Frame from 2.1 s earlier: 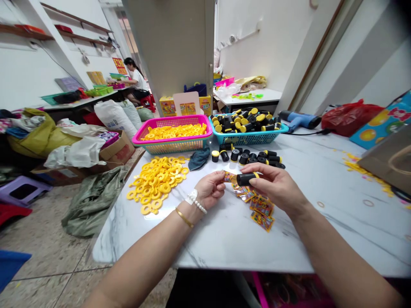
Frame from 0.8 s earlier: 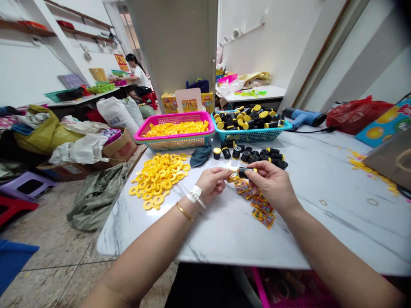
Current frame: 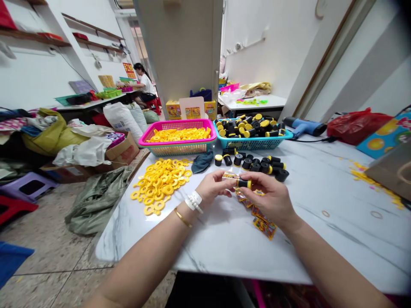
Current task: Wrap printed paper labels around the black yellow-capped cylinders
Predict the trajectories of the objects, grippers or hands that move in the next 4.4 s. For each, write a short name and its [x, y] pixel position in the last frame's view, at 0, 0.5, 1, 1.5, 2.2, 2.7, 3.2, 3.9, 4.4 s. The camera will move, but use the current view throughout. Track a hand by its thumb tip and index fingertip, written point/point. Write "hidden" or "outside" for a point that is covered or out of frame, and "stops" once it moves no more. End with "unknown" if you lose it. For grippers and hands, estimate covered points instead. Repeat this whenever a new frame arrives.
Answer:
black yellow-capped cylinder: [243, 183] [239, 183] [234, 188] [235, 184] [235, 187] [250, 206] [301, 299] hidden hidden
printed orange label: [231, 177] [229, 181] [229, 184] [232, 183] [234, 187] [248, 206] [298, 297] hidden hidden
black yellow-capped cylinder: [281, 174] [281, 174] [281, 174] [281, 174] [281, 174] [281, 174] [281, 174] [284, 177] [238, 228]
left hand: [237, 181]/[233, 177] [240, 185]/[237, 181] [240, 185]/[238, 181] [243, 185]/[241, 182] [237, 178]/[236, 185] [253, 195]/[255, 216] [244, 188]/[242, 196] [243, 199]/[240, 196] [233, 187]/[234, 188]
right hand: [243, 188]/[241, 178] [244, 189]/[242, 176] [241, 190]/[236, 185] [238, 188]/[238, 180] [241, 192]/[237, 180] [255, 218]/[254, 212] [323, 306]/[313, 291] [278, 178]/[281, 172] [245, 204]/[240, 193]

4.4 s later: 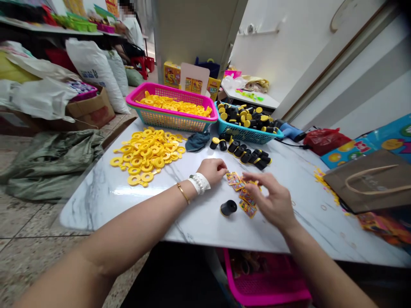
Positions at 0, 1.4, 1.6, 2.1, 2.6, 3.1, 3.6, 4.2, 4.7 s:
black yellow-capped cylinder: [229, 208] [229, 208] [229, 208] [229, 208] [229, 208] [242, 163] [241, 165] [242, 166] [236, 165]
printed orange label: [232, 178] [228, 164] [230, 161] [234, 163] [219, 153] [225, 161] [228, 163] [233, 163] [229, 162]
left hand: [225, 170]/[225, 171] [228, 164]/[223, 167] [228, 159]/[223, 165] [236, 159]/[232, 161] [218, 150]/[217, 154] [226, 156]/[222, 159] [229, 157]/[226, 159] [231, 157]/[226, 163] [236, 169]/[230, 166]
right hand: [238, 186]/[235, 176] [233, 162]/[232, 158] [235, 160]/[232, 168] [238, 161]/[235, 172] [236, 202]/[223, 195] [246, 167]/[239, 162] [240, 169]/[233, 156] [237, 170]/[234, 162] [237, 171]/[233, 156]

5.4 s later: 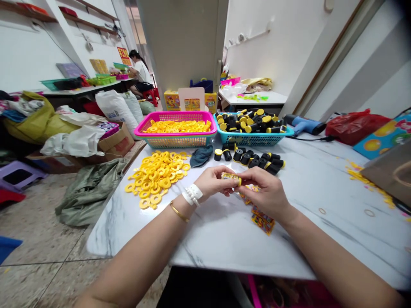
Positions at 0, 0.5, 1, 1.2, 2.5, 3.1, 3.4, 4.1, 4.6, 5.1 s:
black yellow-capped cylinder: [234, 181] [235, 175] [236, 183] [238, 188] [256, 228] [263, 225] [269, 228] [312, 294] hidden hidden
printed orange label: [229, 179] [233, 174] [234, 182] [236, 188] [255, 228] [262, 225] [269, 228] [311, 291] hidden hidden
black yellow-capped cylinder: [272, 169] [272, 169] [272, 169] [272, 169] [272, 169] [272, 169] [272, 169] [272, 169] [274, 168] [243, 169]
left hand: [244, 181]/[240, 177] [243, 181]/[241, 175] [236, 168]/[239, 179] [241, 174]/[238, 184] [265, 206]/[255, 217] [265, 213]/[249, 218] [268, 208]/[251, 214] [252, 208]/[250, 214] [245, 197]/[245, 190] [247, 195]/[241, 187]
right hand: [238, 184]/[236, 178] [237, 181]/[237, 176] [241, 189]/[238, 176] [242, 191]/[240, 180] [265, 243]/[258, 229] [270, 238]/[266, 233] [274, 241]/[272, 224] [329, 280]/[317, 272] [269, 171]/[271, 168] [241, 172]/[245, 165]

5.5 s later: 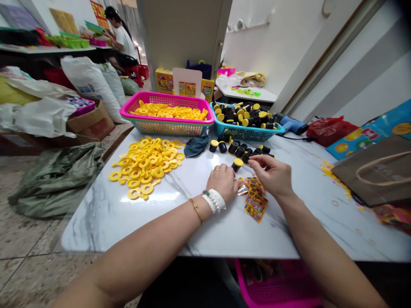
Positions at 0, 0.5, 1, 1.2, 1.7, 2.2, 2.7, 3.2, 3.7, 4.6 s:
black yellow-capped cylinder: [237, 165] [237, 165] [237, 165] [237, 165] [237, 165] [237, 165] [237, 165] [237, 165] [247, 157] [240, 171]
printed orange label: hidden [237, 173] [244, 176] [239, 172] [243, 170] [241, 169] [242, 169] [238, 165] [227, 163] [227, 167]
left hand: [240, 184]/[235, 179] [234, 174]/[234, 176] [242, 171]/[234, 170] [239, 172]/[231, 174] [242, 165]/[241, 175] [242, 170]/[239, 171] [236, 162]/[230, 158] [239, 166]/[235, 170] [222, 159]/[225, 162] [224, 161]/[224, 163]
right hand: [250, 161]/[250, 159] [244, 169]/[239, 166] [246, 165]/[242, 175] [240, 171]/[238, 176] [248, 165]/[245, 180] [240, 170]/[243, 184] [247, 166]/[247, 180] [242, 168]/[239, 176] [248, 159]/[245, 151] [238, 175]/[242, 168]

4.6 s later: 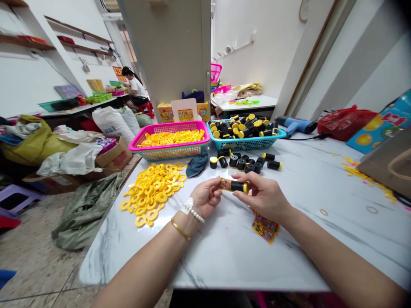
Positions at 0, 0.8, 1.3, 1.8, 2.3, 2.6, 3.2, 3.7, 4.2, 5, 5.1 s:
black yellow-capped cylinder: [238, 187] [230, 189] [228, 190] [232, 186] [236, 193] [237, 190] [233, 188] [231, 187] [234, 188] [234, 181] [234, 181]
printed orange label: [225, 184] [226, 187] [224, 188] [229, 185] [234, 193] [234, 188] [231, 187] [229, 186] [231, 186] [231, 180] [232, 181]
left hand: [222, 178]/[221, 181] [237, 187]/[233, 186] [237, 186]/[234, 188] [236, 187]/[235, 185] [231, 179]/[234, 189] [229, 175]/[234, 188] [230, 178]/[228, 184] [233, 178]/[229, 187] [239, 187]/[235, 186] [239, 186]/[235, 172] [236, 181]/[233, 177]

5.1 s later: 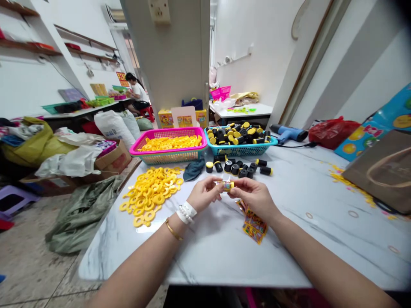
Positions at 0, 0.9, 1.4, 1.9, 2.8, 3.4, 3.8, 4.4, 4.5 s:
black yellow-capped cylinder: [227, 185] [229, 196] [231, 198] [268, 238] hidden hidden hidden hidden hidden
printed orange label: [225, 185] [228, 196] [230, 197] [266, 236] hidden hidden hidden hidden hidden
printed orange label: hidden hidden hidden hidden [242, 205] [217, 177] [223, 179] [224, 181] [227, 178]
left hand: [228, 185]/[226, 181] [227, 186]/[228, 192] [228, 185]/[232, 199] [239, 197]/[241, 210] [240, 206]/[239, 212] [217, 179]/[216, 186] [211, 176]/[214, 184] [216, 180]/[216, 187] [217, 180]/[218, 189]
right hand: [231, 191]/[229, 183] [234, 196]/[232, 190] [236, 200]/[237, 195] [282, 248]/[279, 242] [263, 225]/[261, 224] [219, 178]/[220, 179] [225, 175]/[229, 189] [227, 177]/[229, 187] [228, 175]/[230, 186]

